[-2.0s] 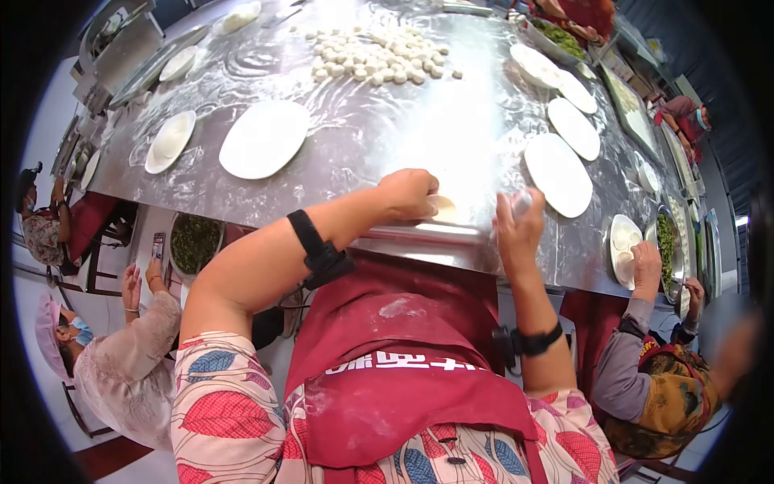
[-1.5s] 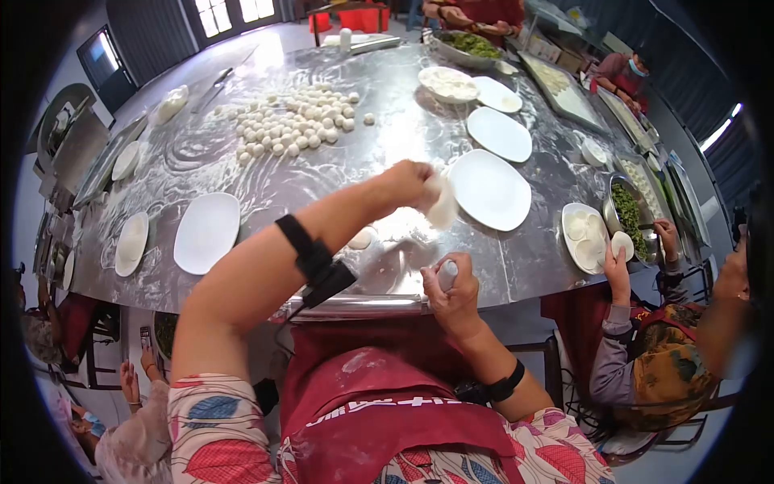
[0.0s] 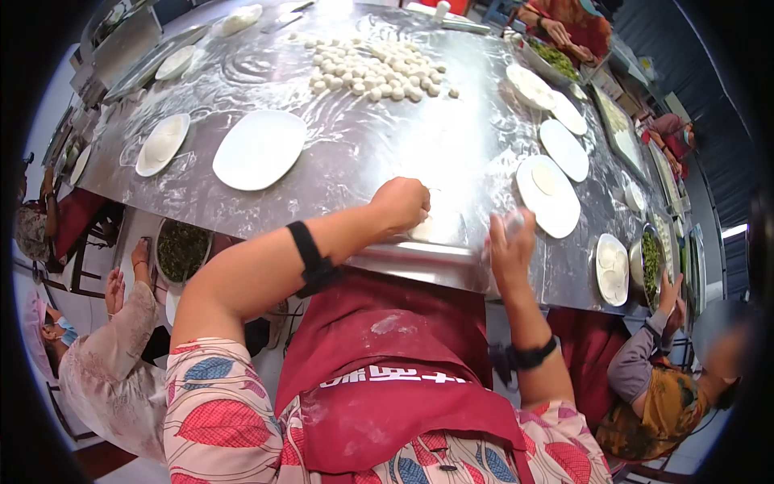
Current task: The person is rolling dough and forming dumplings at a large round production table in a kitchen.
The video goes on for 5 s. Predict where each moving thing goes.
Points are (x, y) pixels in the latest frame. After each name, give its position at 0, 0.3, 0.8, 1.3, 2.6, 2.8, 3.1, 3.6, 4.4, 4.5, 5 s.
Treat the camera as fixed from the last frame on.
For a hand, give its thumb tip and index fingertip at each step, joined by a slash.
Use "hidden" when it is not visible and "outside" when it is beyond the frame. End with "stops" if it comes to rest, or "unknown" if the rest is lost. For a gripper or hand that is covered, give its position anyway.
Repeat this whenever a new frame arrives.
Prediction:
steel rolling pin with handle: (417, 255) (420, 231) (421, 243) (417, 258) (421, 250) (417, 256) (422, 264) (423, 229) (415, 256) (413, 236) (432, 270)
thin round dough wrapper: (421, 227) (426, 227) (434, 227) (433, 233) (437, 227) (433, 233) (428, 236) (425, 232) (421, 227) (422, 218) (471, 216)
left hand: (424, 213)/(424, 211) (430, 214)/(430, 209) (434, 218)/(429, 215) (427, 222)/(423, 219) (435, 219)/(432, 216) (428, 222)/(428, 219) (435, 222)/(434, 213) (439, 214)/(432, 212) (420, 210)/(424, 210) (420, 210)/(423, 210) (500, 208)/(491, 207)
right hand: (492, 213)/(507, 209) (488, 187)/(504, 183) (491, 205)/(510, 198) (493, 220)/(510, 215) (492, 214)/(510, 210) (493, 217)/(512, 213) (494, 236)/(512, 234) (485, 180)/(501, 175) (493, 220)/(511, 215) (487, 193)/(505, 189) (493, 253)/(513, 249)

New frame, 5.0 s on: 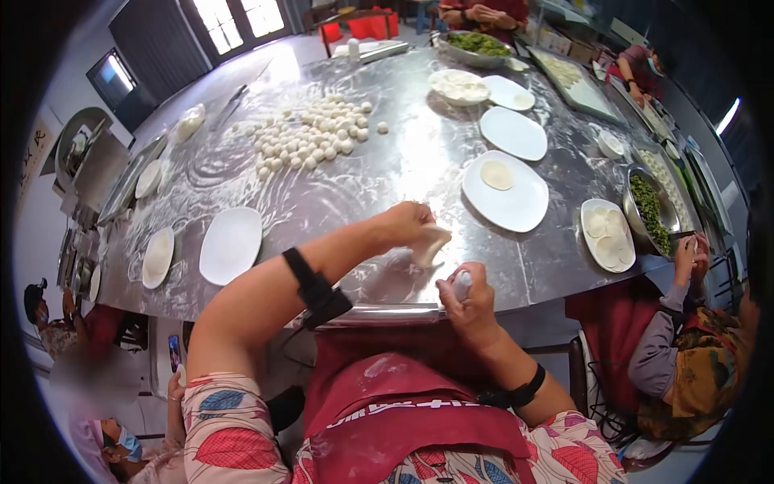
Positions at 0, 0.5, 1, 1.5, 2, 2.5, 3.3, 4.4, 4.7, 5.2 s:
steel rolling pin with handle: (381, 316) (373, 314) (372, 309) (376, 305) (370, 299) (367, 301) (376, 294) stops
thin round dough wrapper: (429, 243) (506, 204) stops
small dough ball: hidden hidden hidden hidden hidden hidden (283, 234) (274, 274) (375, 255) (375, 255)
left hand: (440, 232)/(434, 233) (349, 247)/(351, 237) (254, 249)/(254, 232) (252, 163)/(241, 164) (286, 156)/(278, 147) (250, 169)/(245, 171) (295, 235)/(280, 226) (287, 237)/(270, 216) (287, 226)/(282, 212) (271, 231)/(253, 214)
right hand: (439, 281)/(458, 270) (444, 271)/(455, 261) (440, 260)/(452, 256) (443, 258)/(454, 252) (433, 253)/(450, 243) (438, 255)/(448, 245) (437, 257)/(448, 248) stops

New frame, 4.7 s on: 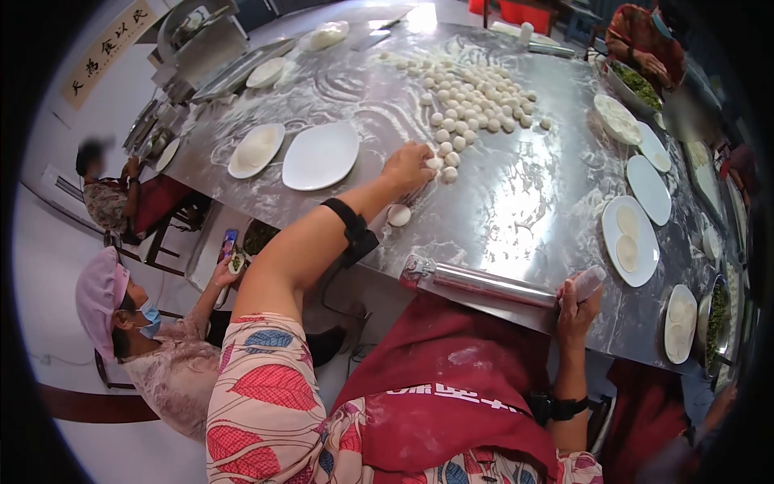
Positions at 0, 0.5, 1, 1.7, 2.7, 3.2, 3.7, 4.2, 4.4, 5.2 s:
small dough ball: (434, 162) (421, 175) (409, 187) (497, 216) stops
small dough ball: (449, 174) (449, 174) (449, 174) (450, 172) hidden hidden (477, 208) stops
small dough ball: (452, 159) (452, 159) (452, 159) (452, 159) (452, 159) (452, 159) (453, 162) (436, 174) (429, 179) (401, 199)
small dough ball: (445, 148) (445, 148) (445, 148) (445, 148) (445, 148) (445, 148) (445, 148) (445, 148) (445, 148) (420, 165)
left hand: (429, 175)/(428, 159) (415, 173)/(399, 147) (426, 171)/(414, 147) (462, 184)/(436, 158) (456, 187)/(431, 147) (428, 174)/(410, 168) (457, 172)/(449, 154) (434, 194)/(419, 162) (445, 198)/(423, 157) (422, 167)/(419, 156)

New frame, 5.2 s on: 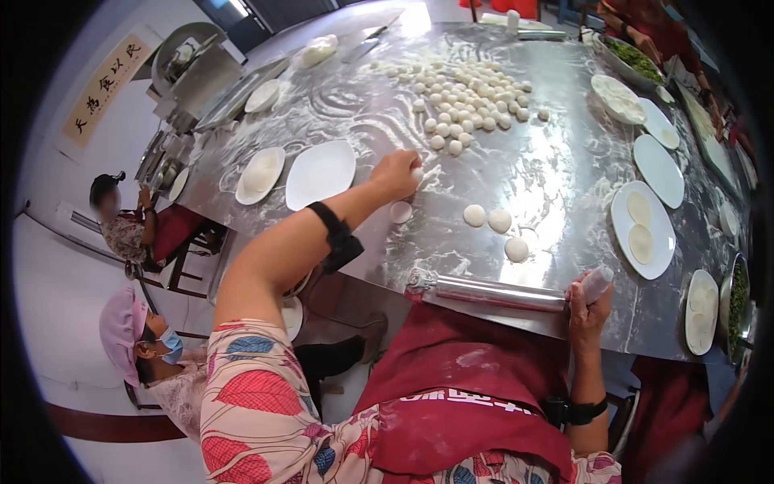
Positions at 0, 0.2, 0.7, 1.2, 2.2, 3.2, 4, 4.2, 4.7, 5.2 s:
small dough ball: (400, 212) (400, 212) (400, 212) (442, 200) (500, 194) stops
small dough ball: (417, 174) (422, 175) (433, 177) (445, 179) (498, 171) stops
small dough ball: (455, 148) (455, 148) (455, 148) (455, 148) (399, 202) stops
small dough ball: (437, 142) (437, 142) (437, 142) (437, 142) (437, 142) hidden (409, 176) (482, 173) stops
small dough ball: hidden hidden hidden hidden (464, 139) (464, 139) (464, 139) (464, 139) (470, 139) (419, 206)
left hand: (419, 177)/(415, 166) (426, 171)/(411, 146) (439, 170)/(422, 145) (435, 209)/(436, 174) (406, 178)/(394, 173) (418, 168)/(418, 156) (440, 156)/(418, 133) (390, 215)/(400, 151) (481, 151)/(461, 131) (426, 210)/(416, 191)

